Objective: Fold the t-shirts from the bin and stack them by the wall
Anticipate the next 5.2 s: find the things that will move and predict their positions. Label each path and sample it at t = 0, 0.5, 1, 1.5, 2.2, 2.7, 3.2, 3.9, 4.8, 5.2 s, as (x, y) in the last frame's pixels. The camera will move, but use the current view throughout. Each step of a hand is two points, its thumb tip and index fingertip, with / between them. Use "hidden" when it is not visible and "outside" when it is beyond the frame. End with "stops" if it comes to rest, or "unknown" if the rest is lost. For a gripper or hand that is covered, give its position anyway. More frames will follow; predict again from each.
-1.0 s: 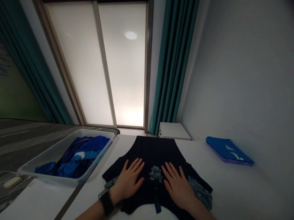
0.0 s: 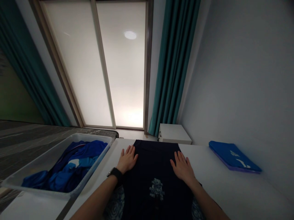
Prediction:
left hand: (136, 155)/(136, 148) (137, 141)/(135, 143) (133, 141)/(133, 142) (148, 147)/(147, 142) (137, 144)/(136, 140) (143, 147)/(142, 141) (138, 147)/(136, 141) (142, 147)/(142, 140) stops
right hand: (172, 160)/(176, 153) (171, 162)/(176, 154) (172, 160)/(175, 153) (168, 149)/(170, 143) (172, 149)/(176, 144) (166, 151)/(168, 144) (171, 151)/(175, 146) (166, 150)/(169, 144) (156, 148)/(156, 142) (156, 150)/(158, 144)

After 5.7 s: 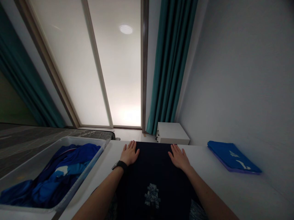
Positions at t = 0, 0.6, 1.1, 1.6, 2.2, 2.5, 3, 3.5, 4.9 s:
navy t-shirt with patterned sleeves: (153, 181) (153, 180) (153, 181) (152, 181) (152, 186) (151, 188) (151, 187) (150, 187) (155, 183)
left hand: (138, 149)/(136, 142) (144, 156)/(142, 147) (149, 170)/(148, 158) (147, 183)/(146, 168) (124, 181)/(129, 174) (104, 183)/(111, 177) (105, 183)/(111, 175) (101, 186)/(109, 173) (118, 173)/(123, 165)
right hand: (169, 152)/(172, 146) (163, 158)/(165, 149) (155, 171)/(158, 159) (150, 184)/(154, 167) (152, 186)/(153, 173) (153, 186)/(153, 173) outside outside (142, 188)/(143, 171)

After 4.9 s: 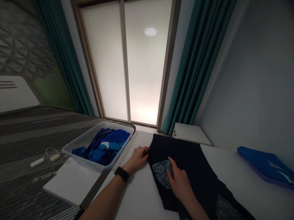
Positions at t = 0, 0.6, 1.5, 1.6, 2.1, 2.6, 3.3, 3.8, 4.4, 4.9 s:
left hand: (146, 155)/(150, 150) (145, 154)/(148, 151) (153, 159)/(155, 153) (162, 174)/(164, 159) (166, 193)/(168, 166) (158, 175)/(161, 159) (150, 204)/(148, 208) (171, 205)/(180, 185) (169, 190)/(174, 184) (170, 177)/(170, 181)
right hand: (169, 170)/(168, 158) (168, 178)/(164, 167) (180, 198)/(172, 194) (181, 199)/(173, 195) (182, 200)/(173, 199) (173, 206)/(170, 212) (197, 217)/(186, 194) (185, 202)/(180, 182) (187, 216)/(177, 205) (197, 219)/(184, 219)

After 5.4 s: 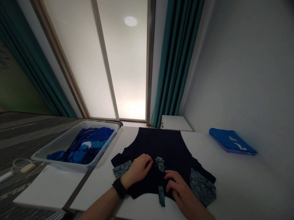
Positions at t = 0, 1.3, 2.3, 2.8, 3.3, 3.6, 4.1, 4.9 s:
left hand: (152, 162)/(152, 166) (152, 166)/(154, 167) (157, 193)/(162, 175) (157, 175)/(158, 169) (154, 174)/(157, 168) (152, 164)/(153, 166) (155, 173)/(155, 172) (154, 171)/(154, 171)
right hand: (176, 191)/(163, 193) (165, 167)/(164, 169) (166, 163)/(166, 166) (166, 164)/(166, 166) (164, 172)/(163, 172) (164, 173)/(161, 174) (166, 167)/(164, 169) (164, 172)/(158, 169)

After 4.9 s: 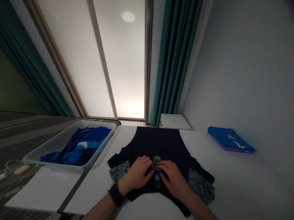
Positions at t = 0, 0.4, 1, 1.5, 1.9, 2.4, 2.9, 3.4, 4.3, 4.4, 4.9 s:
left hand: (152, 172)/(153, 171) (152, 165)/(154, 166) (154, 168)/(155, 166) (149, 161)/(149, 162) (153, 168)/(154, 168) (155, 167)/(156, 165) (153, 162)/(155, 163) (117, 157)/(121, 153) (128, 148)/(127, 144) (135, 145)/(135, 141) (130, 141)/(132, 143)
right hand: (163, 173)/(157, 170) (164, 172)/(157, 172) (164, 172)/(156, 169) (165, 173)/(156, 170) (166, 174)/(155, 170) (167, 172)/(157, 169) (166, 169)/(160, 166) (149, 170)/(142, 169) (138, 181)/(133, 163) (140, 178)/(139, 160) (149, 189)/(140, 184)

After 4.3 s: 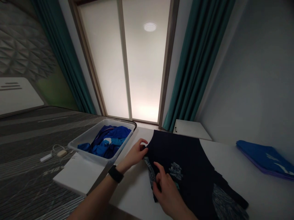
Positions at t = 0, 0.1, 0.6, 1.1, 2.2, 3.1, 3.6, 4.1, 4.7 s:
left hand: (148, 149)/(147, 145) (155, 148)/(155, 143) (149, 143)/(150, 145) (149, 145)/(147, 149) (167, 177)/(168, 161) (147, 147)/(148, 147) (149, 145)/(147, 147) (148, 145)/(147, 147) (155, 145)/(156, 140)
right hand: (157, 183)/(152, 164) (160, 181)/(159, 163) (167, 194)/(159, 187) (163, 200)/(156, 186) (172, 180)/(168, 164) (172, 184)/(165, 182) (168, 200)/(157, 195) (150, 172)/(153, 159) (148, 174)/(153, 160)

